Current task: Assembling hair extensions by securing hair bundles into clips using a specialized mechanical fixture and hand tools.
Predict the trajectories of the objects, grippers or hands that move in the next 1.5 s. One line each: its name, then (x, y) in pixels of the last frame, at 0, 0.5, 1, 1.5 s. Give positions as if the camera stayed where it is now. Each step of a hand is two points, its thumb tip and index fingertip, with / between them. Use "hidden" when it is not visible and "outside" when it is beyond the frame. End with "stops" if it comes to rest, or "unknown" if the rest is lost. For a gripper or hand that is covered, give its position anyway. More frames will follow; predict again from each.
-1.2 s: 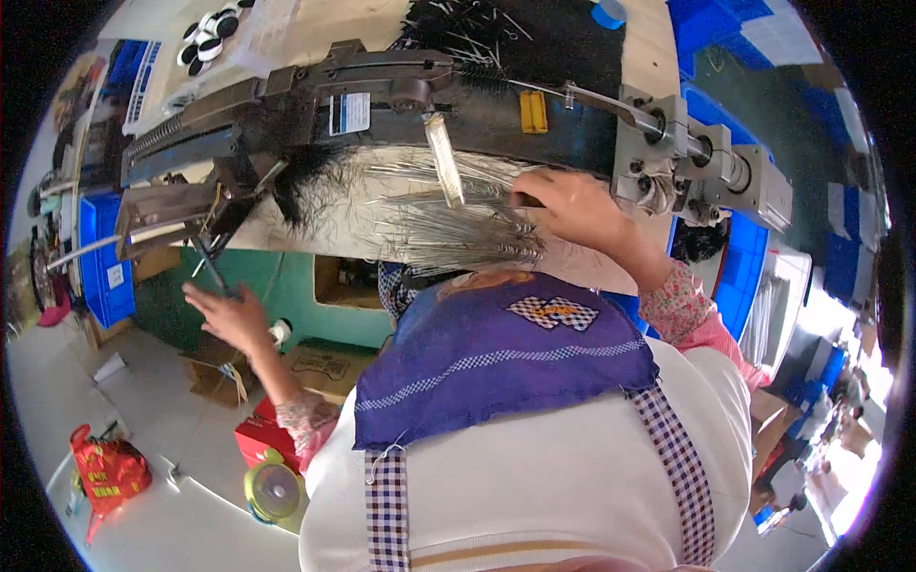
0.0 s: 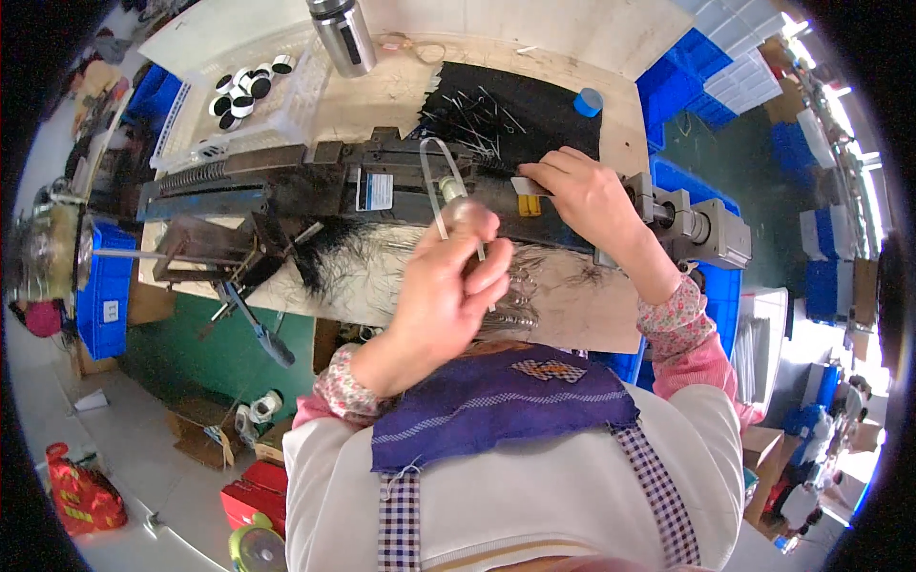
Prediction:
pale metal clamp handle: (457, 203) (372, 213) (372, 213) (433, 221)
U-shaped metal tweezers: (447, 193) (527, 236) (509, 170) (474, 161)
black bristle bundle on wire stem: (508, 174) (484, 111) hidden hidden
left hand: (476, 220)/(497, 242) (524, 249)/(515, 257) (449, 174)/(457, 165) (404, 182)/(451, 190)
right hand: (546, 188)/(533, 171) (519, 130)/(515, 111) (504, 171)/(499, 157) (471, 168)/(468, 157)

